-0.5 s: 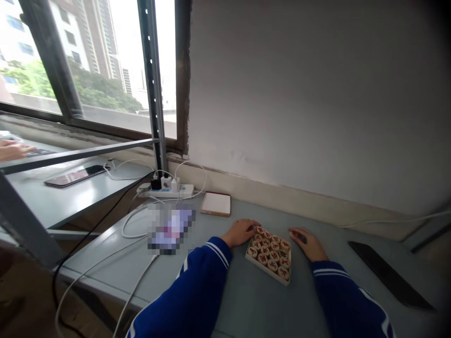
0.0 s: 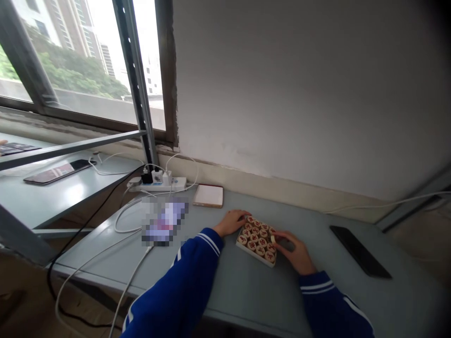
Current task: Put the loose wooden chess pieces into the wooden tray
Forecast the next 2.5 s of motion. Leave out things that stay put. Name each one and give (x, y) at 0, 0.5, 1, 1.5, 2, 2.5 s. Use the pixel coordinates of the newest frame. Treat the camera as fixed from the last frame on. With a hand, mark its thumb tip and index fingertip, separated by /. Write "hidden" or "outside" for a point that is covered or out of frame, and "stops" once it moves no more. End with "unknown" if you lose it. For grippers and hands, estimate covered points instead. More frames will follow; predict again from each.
printed chess box lid with white inside: (209, 195) (209, 195) (211, 196) (216, 202) (273, 248) (263, 242)
left hand: (246, 220)/(252, 216) (246, 221)/(252, 216) (218, 203)/(216, 196) (222, 210)/(222, 211) (249, 217)/(244, 215) (247, 231)/(236, 214)
right hand: (275, 243)/(273, 235) (275, 242)/(275, 237) (280, 238)/(275, 236) (283, 237)/(278, 235) unknown

